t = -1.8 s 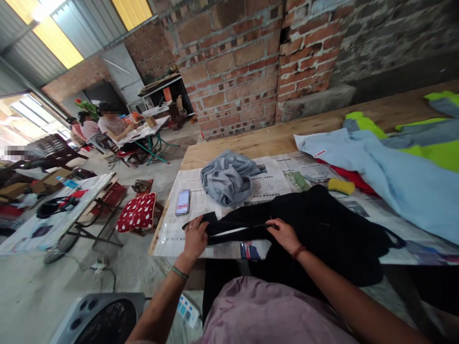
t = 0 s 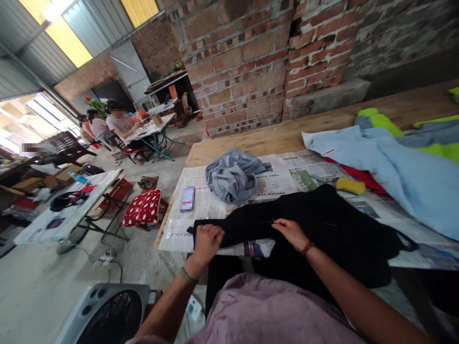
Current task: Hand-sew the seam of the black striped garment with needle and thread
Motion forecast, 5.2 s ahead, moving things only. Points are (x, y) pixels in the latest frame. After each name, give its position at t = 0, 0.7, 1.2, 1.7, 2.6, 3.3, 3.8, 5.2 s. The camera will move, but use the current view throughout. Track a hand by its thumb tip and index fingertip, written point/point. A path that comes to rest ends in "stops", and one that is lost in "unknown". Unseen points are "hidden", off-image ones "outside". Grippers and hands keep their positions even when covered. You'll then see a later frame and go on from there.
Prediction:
black garment with white stripes: (310, 226) (310, 225) (310, 226) (309, 225) (293, 226) (285, 227) (285, 229) (304, 224)
sewing needle with thread: (273, 222) (272, 221) (273, 222) (272, 221) (255, 219) (251, 223) (252, 224) (264, 216)
left hand: (222, 231)/(222, 233) (246, 227)/(248, 228) (250, 226)/(251, 227) (250, 224)/(251, 227) (249, 230)/(248, 231) (250, 233)/(251, 232) (249, 234)/(249, 235) (247, 229)/(249, 231)
right hand: (272, 224)/(272, 227) (273, 224)/(272, 227) (273, 224)/(271, 227) (272, 224)/(271, 226) (254, 226)/(254, 228) (254, 227)/(252, 231) (253, 235)/(251, 231) (266, 215)/(260, 215)

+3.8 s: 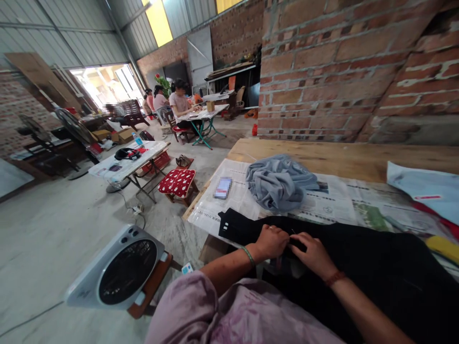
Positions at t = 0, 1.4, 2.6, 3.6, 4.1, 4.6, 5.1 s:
black garment with white stripes: (337, 255) (369, 261) (365, 261) (362, 262) stops
sewing needle with thread: (293, 233) (312, 231) (444, 168) (295, 231) (293, 239) (292, 235) (292, 242)
right hand: (292, 244)/(289, 240) (316, 231)/(307, 228) outside (302, 233)/(293, 233) (299, 240)/(292, 244) (303, 240)/(291, 237) (297, 245)/(293, 246)

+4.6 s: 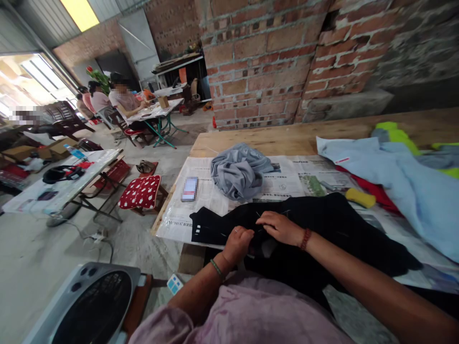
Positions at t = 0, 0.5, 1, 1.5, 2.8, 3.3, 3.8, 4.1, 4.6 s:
right hand: (265, 226)/(256, 226) (262, 233)/(259, 234) (263, 234)/(261, 236) (261, 236)/(258, 238) (257, 237)/(257, 241) (259, 239)/(255, 241) (263, 224)/(255, 225) (263, 222)/(258, 223) (258, 226)/(257, 234)

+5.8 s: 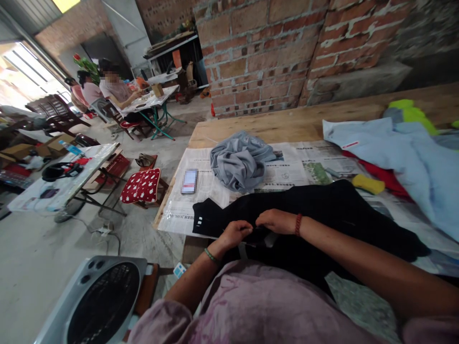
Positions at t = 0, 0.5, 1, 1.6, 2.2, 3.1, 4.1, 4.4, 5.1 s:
right hand: (263, 224)/(258, 230) (263, 224)/(258, 230) (262, 225)/(259, 232) (261, 230)/(257, 234) (257, 222)/(252, 220) (252, 223)/(258, 229) (253, 225)/(258, 230) (253, 222)/(258, 227) (254, 226)/(256, 232)

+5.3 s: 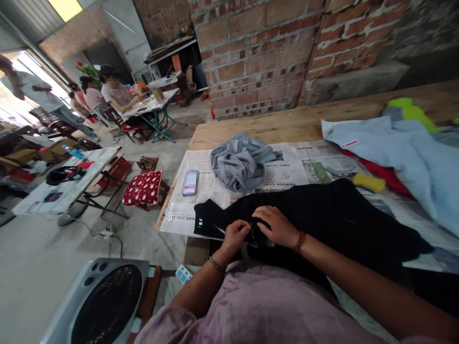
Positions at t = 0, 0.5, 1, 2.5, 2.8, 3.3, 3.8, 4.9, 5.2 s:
right hand: (259, 224)/(251, 218) (254, 230)/(248, 226) (254, 223)/(252, 226) (262, 236)/(259, 240) (263, 234)/(260, 237) stops

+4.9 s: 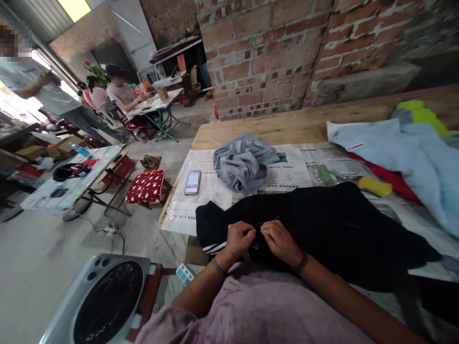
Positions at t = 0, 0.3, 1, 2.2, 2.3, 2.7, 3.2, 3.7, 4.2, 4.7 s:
sewing needle with thread: (260, 230) (259, 230) (260, 230) (266, 204) (263, 202) (246, 184) (251, 154) (267, 150) (272, 218) (282, 231)
left hand: (253, 231)/(257, 231) (253, 230)/(258, 232) (255, 230)/(259, 233) (251, 232)/(253, 234) (251, 232)/(253, 234) (252, 237)/(252, 236) (252, 238)/(252, 239) (251, 237)/(252, 235) (241, 253)/(240, 240) (228, 242)/(233, 238)
right hand: (265, 232)/(261, 236) (265, 233)/(261, 235) (264, 232)/(262, 236) (269, 201)/(269, 202) (265, 199)/(265, 198) (248, 182)/(248, 182) (256, 164)/(248, 163) (271, 157)/(266, 157) (275, 223)/(272, 225) (290, 236)/(283, 238)

